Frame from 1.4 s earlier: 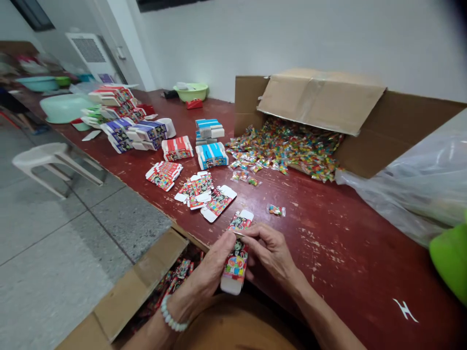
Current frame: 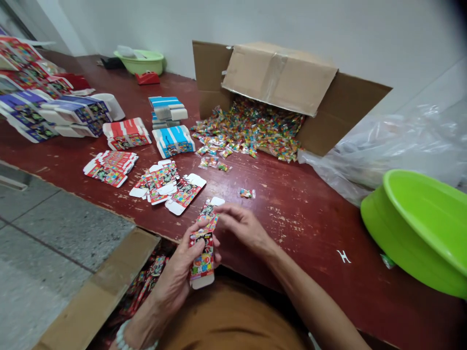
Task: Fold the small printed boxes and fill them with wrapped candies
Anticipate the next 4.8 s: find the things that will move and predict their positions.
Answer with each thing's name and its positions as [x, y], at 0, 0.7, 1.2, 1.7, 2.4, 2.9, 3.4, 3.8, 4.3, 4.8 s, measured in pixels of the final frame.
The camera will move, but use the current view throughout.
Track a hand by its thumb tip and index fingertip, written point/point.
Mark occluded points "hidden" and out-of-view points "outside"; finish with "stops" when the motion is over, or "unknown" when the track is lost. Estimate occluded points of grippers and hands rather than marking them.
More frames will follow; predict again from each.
small red printed box: [202, 253] [179, 271] [196, 264] [195, 254] [196, 255] [199, 258] [200, 260] [196, 261] [184, 268] hidden
wrapped candy: [247, 193] [204, 249] [202, 240] hidden hidden hidden hidden hidden hidden hidden
flat red printed box: [210, 209] [210, 209] [210, 209] [210, 209] [210, 209] [210, 209] [210, 209] [210, 209] [210, 209] [208, 223]
left hand: [209, 240]/[209, 225] [188, 277]/[196, 259] [205, 263]/[210, 245] [194, 226]/[213, 236] [200, 237]/[210, 229] [201, 234]/[211, 239] [197, 225]/[216, 232] [190, 227]/[212, 226] [190, 238]/[204, 232] [192, 247]/[185, 233]
right hand: [223, 214]/[216, 210] [208, 244]/[205, 233] [206, 236]/[195, 232] [206, 228]/[202, 225] [203, 238]/[200, 232] [203, 238]/[200, 236] [202, 240]/[203, 240] [197, 242]/[203, 245] [190, 256]/[190, 259] [208, 224]/[219, 205]

